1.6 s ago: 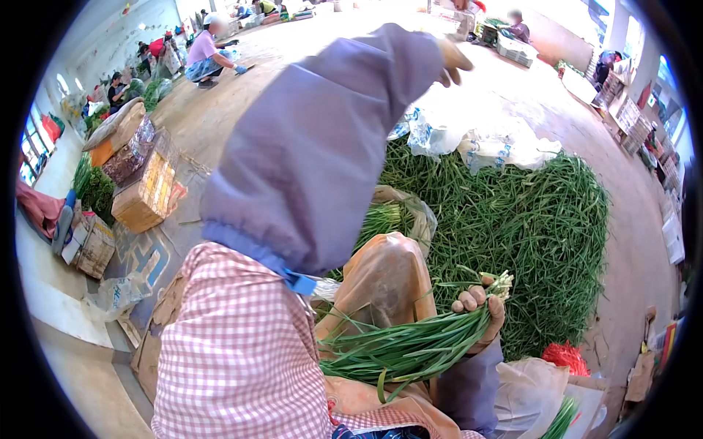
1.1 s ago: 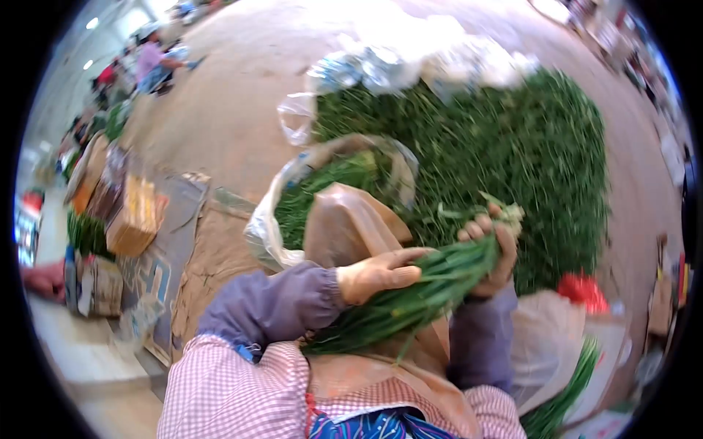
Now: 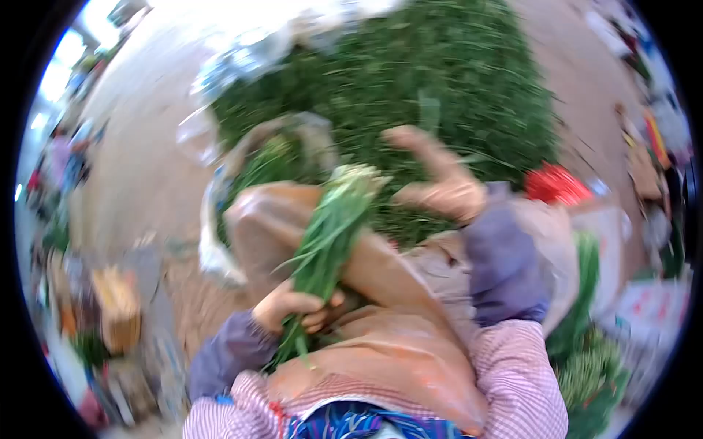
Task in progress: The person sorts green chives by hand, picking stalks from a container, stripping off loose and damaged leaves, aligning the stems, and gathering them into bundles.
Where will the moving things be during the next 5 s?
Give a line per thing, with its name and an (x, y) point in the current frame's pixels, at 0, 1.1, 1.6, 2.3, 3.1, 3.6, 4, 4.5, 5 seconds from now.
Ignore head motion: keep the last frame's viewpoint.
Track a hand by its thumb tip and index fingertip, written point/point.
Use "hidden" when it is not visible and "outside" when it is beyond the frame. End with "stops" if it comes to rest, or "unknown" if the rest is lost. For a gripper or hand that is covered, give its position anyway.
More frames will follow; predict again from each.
bunch of green chives: (326, 247) (333, 259) (328, 247) (282, 266) (291, 247) (286, 253) (294, 252) (285, 261) (287, 251)
left hand: (318, 307)/(332, 296) (320, 305)/(329, 287) (299, 313)/(310, 292) (271, 324)/(298, 293) (271, 314)/(299, 289) (274, 316)/(299, 297) (298, 314)/(309, 282) (284, 321)/(302, 292) (280, 308)/(264, 245)
right hand: (400, 194)/(391, 140) (488, 128)/(486, 131) (353, 246)/(343, 187) (356, 188)/(354, 207) (360, 172)/(352, 178) (450, 147)/(457, 134) (323, 199)/(325, 200) (381, 171)/(379, 163) (337, 177)/(311, 151)

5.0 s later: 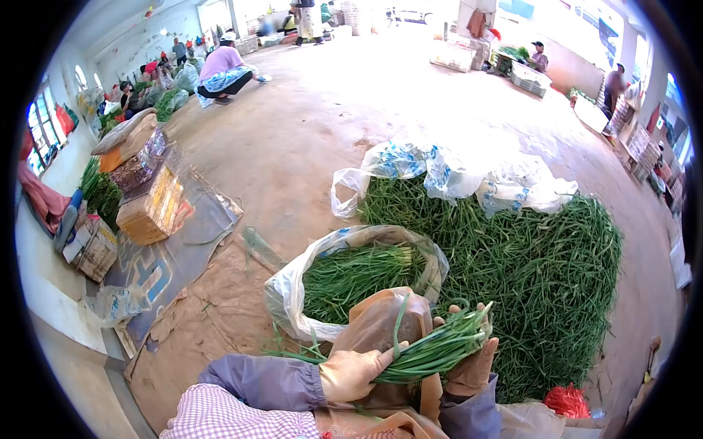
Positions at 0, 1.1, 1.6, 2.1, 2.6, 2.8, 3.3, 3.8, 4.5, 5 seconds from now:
bunch of green chives: (423, 354) (402, 396) (432, 389) (426, 396) (426, 386) (429, 387) (428, 394) (433, 389) stops
left hand: (371, 383)/(406, 339) (472, 99)/(468, 64) (424, 391)/(449, 380) (408, 422)/(430, 402) (414, 417)/(432, 395) (414, 418)/(433, 396) (412, 417)/(434, 398) (411, 416)/(435, 398) (401, 421)/(436, 398) (405, 422)/(438, 395)
right hand: (499, 336)/(481, 306) (466, 360)/(464, 330) (487, 359)/(489, 329) (527, 328)/(517, 322) (448, 385)/(451, 383) (526, 380)/(524, 378) (456, 352)/(452, 352) (471, 367)/(486, 340) (525, 318)/(514, 318) (485, 371)/(470, 340)

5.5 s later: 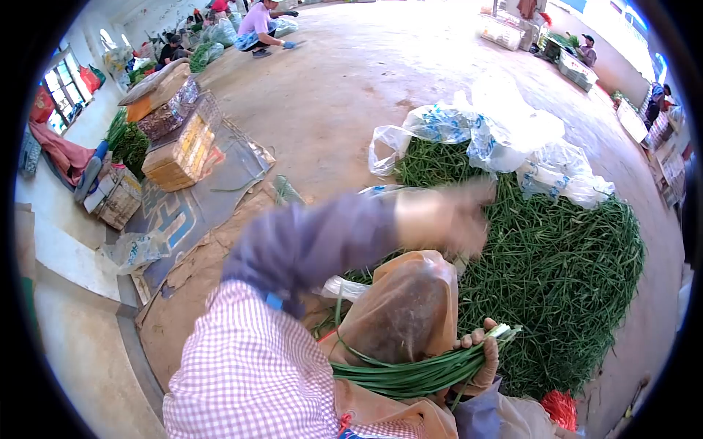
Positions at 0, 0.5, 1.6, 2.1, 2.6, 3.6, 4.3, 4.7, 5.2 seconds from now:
bunch of green chives: (423, 375) (431, 366) (446, 361) (445, 357) (443, 360) (454, 370) (438, 365) (447, 366) (447, 360)
left hand: (472, 251)/(487, 209) (468, 359)/(485, 325) (456, 376)/(469, 360) (457, 375)/(466, 360) (449, 378)/(459, 361) (442, 375)/(456, 362) (441, 375)/(459, 355) (444, 376)/(458, 360) (466, 345)/(468, 347)
right hand: (491, 339)/(490, 319) (493, 340)/(497, 314) (559, 328)/(555, 304) (474, 358)/(482, 335) (551, 344)/(558, 334) (492, 361)/(496, 358) (466, 347)/(477, 336) (569, 371)/(573, 371) (498, 338)/(490, 321)

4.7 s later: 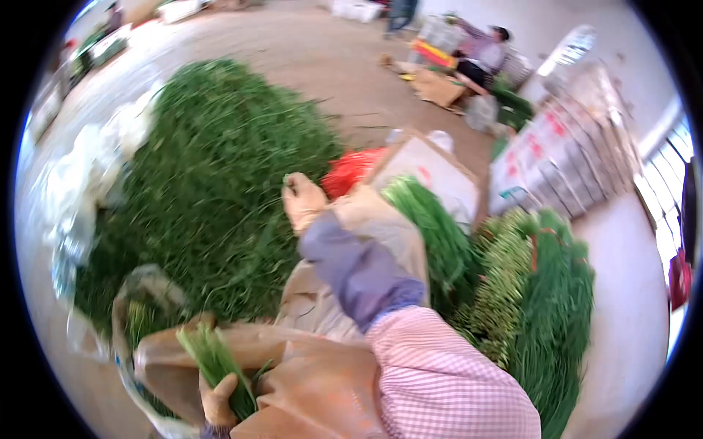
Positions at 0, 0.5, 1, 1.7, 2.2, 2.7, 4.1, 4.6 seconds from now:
left hand: (234, 380)/(223, 356) (194, 365)/(207, 348) (217, 364)/(222, 355) (215, 365)/(229, 356) (220, 368)/(227, 354) (213, 368)/(224, 354) stops
right hand: (274, 195)/(281, 185) (190, 325)/(179, 326) (189, 330)/(182, 328) (210, 336)/(195, 314) (220, 255)/(214, 249) (206, 317)/(210, 313) (224, 326)/(214, 315) (223, 278)/(223, 280)

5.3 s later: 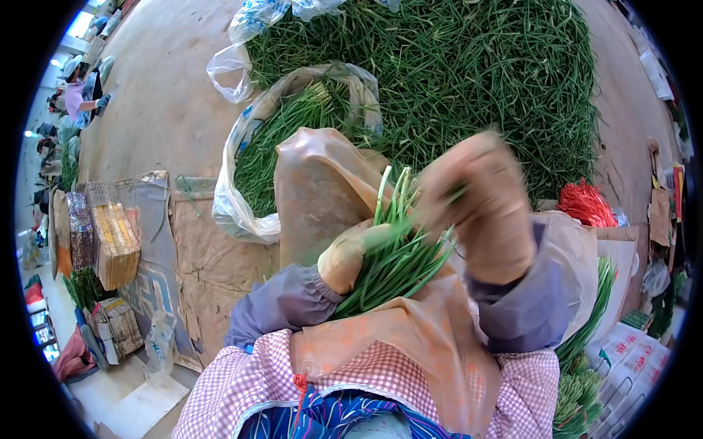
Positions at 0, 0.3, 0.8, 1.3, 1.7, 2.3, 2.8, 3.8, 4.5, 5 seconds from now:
bunch of green chives: (395, 258) (391, 271) (393, 257) (381, 260) (381, 260) (403, 255) (404, 254) (401, 253) (401, 256) (400, 264)
left hand: (385, 226)/(410, 218) (391, 230)/(410, 214) (386, 247)/(406, 218) (382, 249)/(402, 223) (382, 256)/(396, 229) (397, 258)/(409, 231) (403, 259)/(416, 229) (400, 257)/(412, 230) (403, 264)/(415, 234) (405, 262)/(419, 233)
right hand: (489, 153)/(456, 163) (392, 189)/(381, 197) (450, 209)/(450, 193) (403, 248)/(411, 224) (407, 248)/(407, 237) (467, 201)/(457, 187) (517, 166)/(508, 171) (516, 180)/(520, 172) (452, 193)/(449, 188) (470, 227)/(436, 198)

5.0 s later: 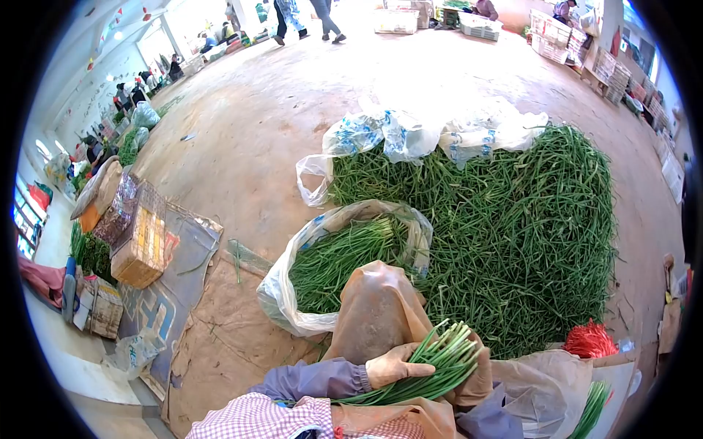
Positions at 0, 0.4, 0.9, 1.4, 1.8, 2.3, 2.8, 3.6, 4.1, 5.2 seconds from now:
bunch of green chives: (428, 371) (420, 373) (422, 366) (426, 361) (422, 366) (426, 365) (444, 370) (488, 322) (498, 332) (503, 340)
left hand: (434, 368)/(446, 353) (437, 383)/(454, 368) (434, 377)/(449, 363) (440, 370)/(449, 358) (438, 377)/(453, 355) (439, 377)/(458, 357) (445, 389)/(462, 376) (511, 346)/(525, 283) (513, 332)/(522, 304) (514, 327)/(532, 305)
right hand: (485, 349)/(465, 329) (457, 342)/(459, 317) (478, 327)/(443, 322) (517, 321)/(526, 306) (435, 359)/(443, 354) (483, 355)/(483, 326) (506, 323)/(502, 309) (537, 292)/(545, 285) (573, 267)/(567, 253) (518, 345)/(494, 348)

